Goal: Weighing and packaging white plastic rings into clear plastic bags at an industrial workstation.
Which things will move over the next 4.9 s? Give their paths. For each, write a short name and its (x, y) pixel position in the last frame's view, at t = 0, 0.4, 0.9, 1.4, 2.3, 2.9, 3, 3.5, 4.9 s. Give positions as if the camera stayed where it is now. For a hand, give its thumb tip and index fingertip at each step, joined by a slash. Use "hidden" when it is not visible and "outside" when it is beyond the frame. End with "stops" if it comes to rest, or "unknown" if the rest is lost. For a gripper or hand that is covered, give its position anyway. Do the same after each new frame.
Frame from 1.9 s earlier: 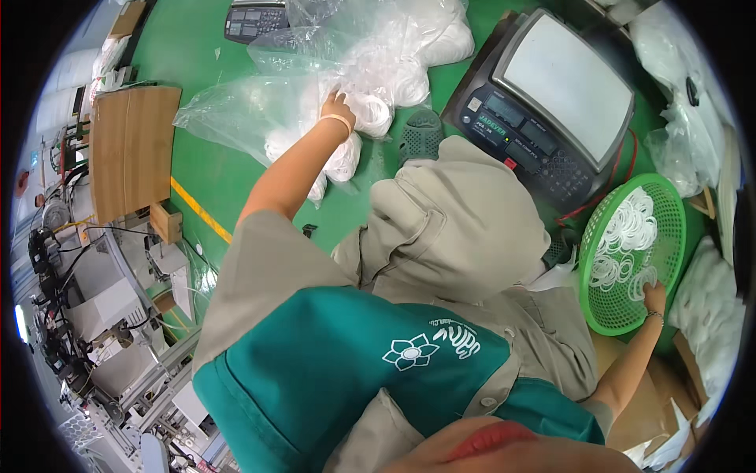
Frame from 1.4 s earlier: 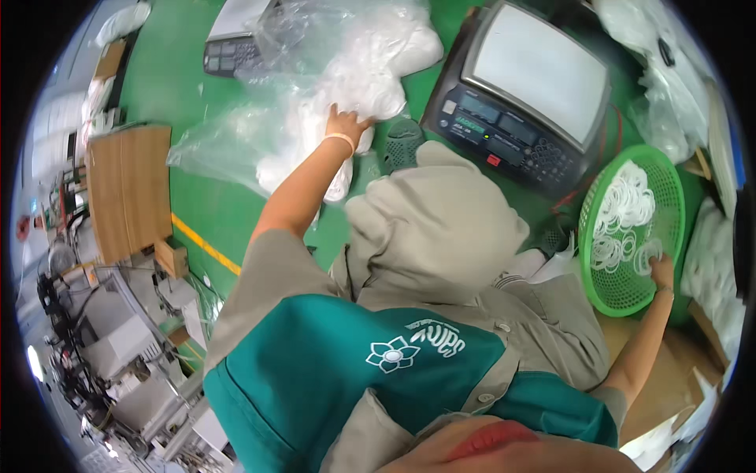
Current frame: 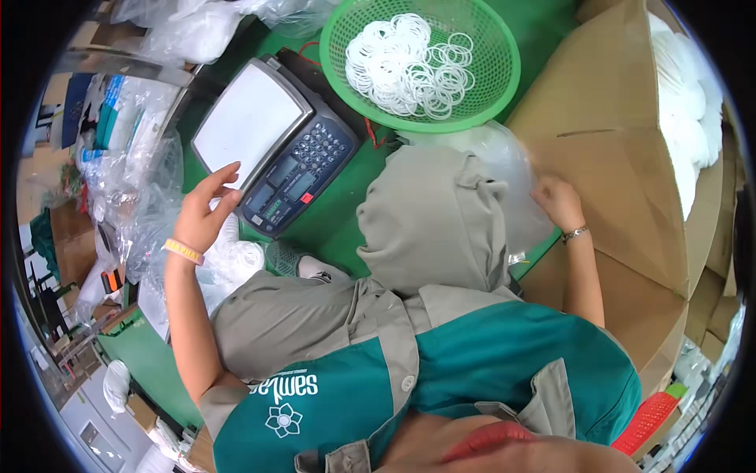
clear plastic bag for white rings: hidden hidden outside (212, 19) (325, 173) (310, 170) (318, 173) (315, 192) (320, 188)
empty clear plastic bag: (502, 171) (480, 173) (442, 134) stops
handful of white plastic rings: hidden hidden hidden hidden (405, 46) (387, 86) (390, 95) (433, 43) (287, 163)
left hand: (236, 195)/(237, 163) (233, 197)/(231, 167) (228, 170)/(226, 137) (156, 125)/(139, 105) (231, 223)/(230, 214) (255, 200)/(242, 199) (247, 198)/(248, 187) (244, 218)/(251, 205) (277, 213)/(274, 192)
right hand: (537, 192)/(543, 195) (504, 152)/(515, 158) (307, 44)/(307, 30) unknown

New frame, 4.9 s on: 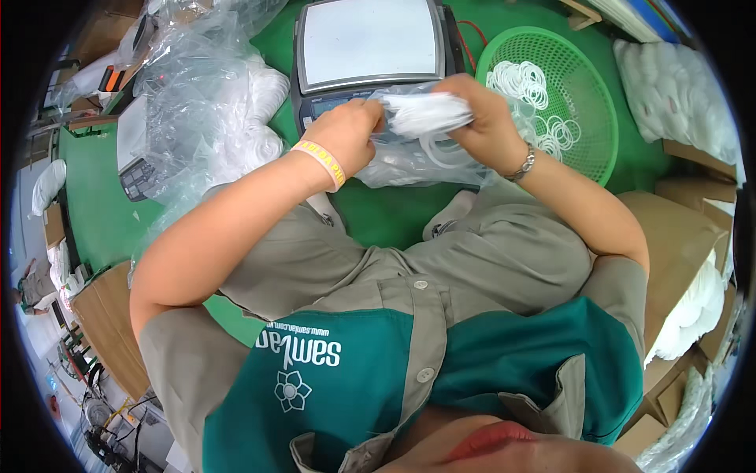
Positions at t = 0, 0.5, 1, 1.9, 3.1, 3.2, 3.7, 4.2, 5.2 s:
clear plastic bag for white rings: (419, 154) (426, 143) (438, 135) (424, 128) (435, 124) (437, 126) (432, 105) (346, 8) (367, 16)
handful of white plastic rings: (425, 114) (430, 142) (436, 137) (431, 142) (427, 142) (423, 144) hidden hidden hidden
handful of white plastic rings: (517, 85) (517, 85) (501, 86) (526, 161) (588, 101) (598, 88) (401, 159) hidden hidden
left hand: (361, 141)/(372, 120) (350, 163)/(390, 114) (347, 148)/(382, 136) (331, 131)/(356, 117) (359, 128)/(381, 58) (369, 128)/(385, 54) (373, 91)/outside outside (183, 72)/(153, 26)
right hand: (443, 121)/(435, 93) (479, 91)/(471, 92) (492, 98)/(508, 63) (537, 158)/(537, 160) (593, 104)/(595, 91) (598, 92)/(598, 76) (471, 125)/(454, 93) outside (475, 114)/(475, 111)

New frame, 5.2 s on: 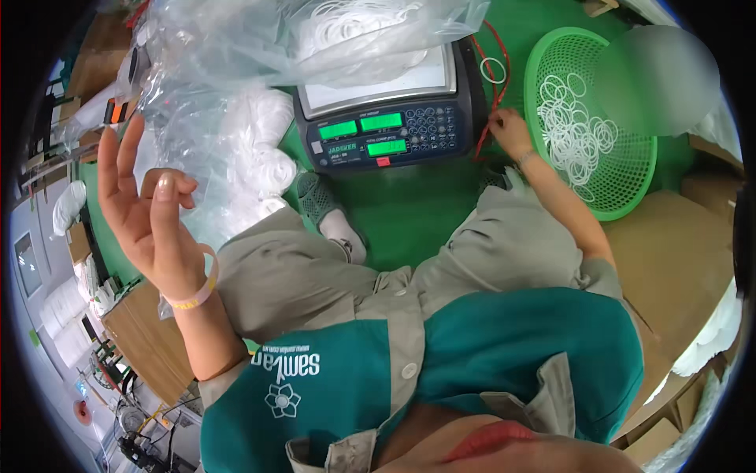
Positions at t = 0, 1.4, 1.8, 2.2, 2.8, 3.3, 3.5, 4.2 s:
few white plastic rings: hidden (336, 8) outside (600, 77) hidden hidden hidden hidden
left hand: (159, 175)/(114, 127) (310, 124)/(260, 33) (280, 125)/(210, 39) (187, 130)/(116, 90) (209, 139)/(152, 82) (320, 183)/(313, 92) (288, 196)/(275, 119) (271, 174)/(255, 106)
right hand: (492, 123)/(493, 119) (352, 1)/outside outside (610, 66)/(613, 67) (589, 65)/(589, 58) (383, 35)/(373, 28) (370, 12)/(369, 10) (606, 16)/(600, 20)

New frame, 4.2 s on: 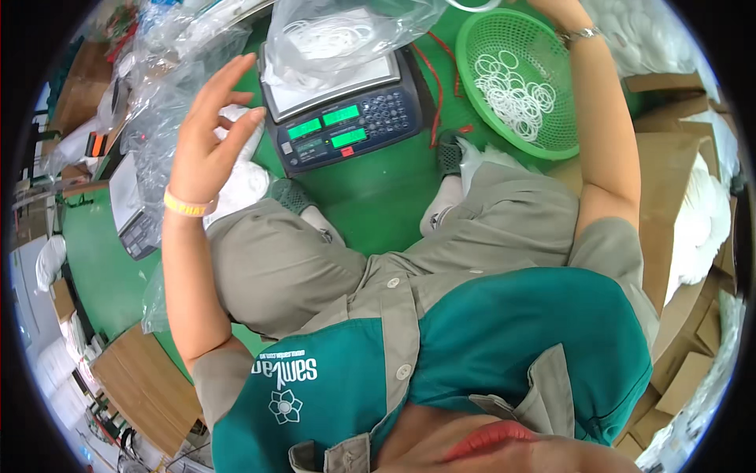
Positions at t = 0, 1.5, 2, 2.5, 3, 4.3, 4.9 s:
clear plastic bag for white rings: (337, 38) (318, 42) (411, 200) (400, 172) (376, 152) (351, 216) (323, 196)
left hand: (259, 112)/(252, 58) (143, 82)/(125, 83) (363, 272)/(373, 195) (318, 220)/(335, 196) (255, 189)/(255, 183) (369, 271)/(403, 258) (275, 221)/(270, 219)
right hand: outside outside (494, 177)/(455, 108) (468, 119)/(464, 124) (458, 93)/(448, 82) (359, 195)/(355, 196) (322, 210)/(309, 187)

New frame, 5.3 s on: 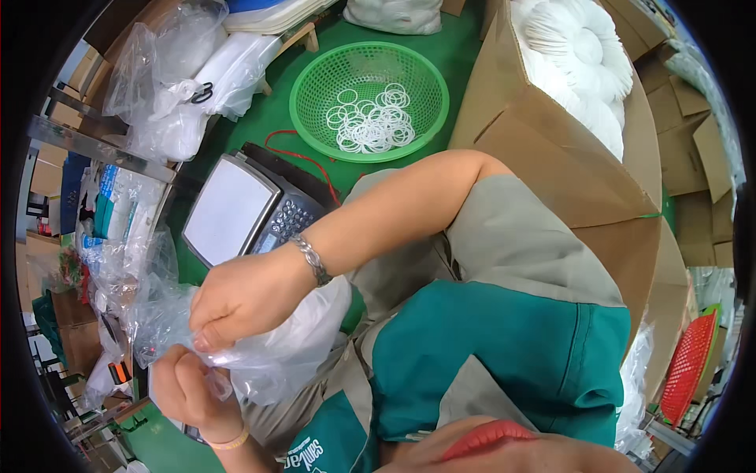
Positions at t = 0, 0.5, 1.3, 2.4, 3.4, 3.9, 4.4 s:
clear plastic bag for white rings: (281, 337) (243, 315) (211, 314) (595, 110) hidden hidden hidden
clear plastic bag of white rings: hidden hidden hidden hidden (175, 347) (204, 307) (256, 258)
left hand: (199, 347)/(197, 367) (214, 372)/(214, 396) (199, 347)/(168, 329) (147, 387)/(114, 362) (166, 423)/(156, 421) (202, 369)/(201, 365) (201, 304)/(171, 263)
right hand: (206, 350)/(225, 336) (178, 293)/(192, 300) (299, 330)/(190, 260) (518, 294)/(481, 303) (187, 377)/(128, 340) (118, 152)/(127, 174) (204, 110)/(223, 129)

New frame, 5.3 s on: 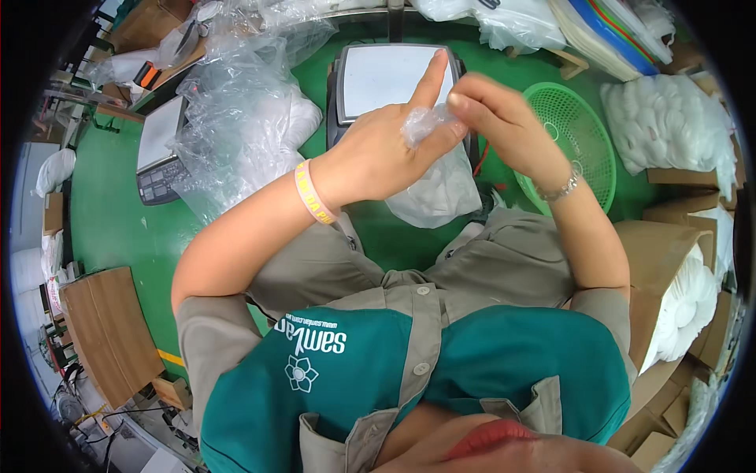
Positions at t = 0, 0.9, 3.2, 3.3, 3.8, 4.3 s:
clear plastic bag of white rings: (433, 177) (406, 150) hidden hidden hidden hidden
clear plastic bag of white rings: (242, 148) (242, 148) (255, 169) (231, 183) (295, 100) (393, 189)
left hand: (453, 134)/(444, 67) (386, 85)/(385, 62) (212, 164)/(212, 164) (192, 173)/(193, 174) (198, 119)/(199, 119) (355, 20)/(445, 61)
right hand: (447, 112)/(451, 115) (406, 148)/(406, 151) (709, 153)/(696, 106) (459, 105)/(435, 35) outside (511, 51)/(499, 58)

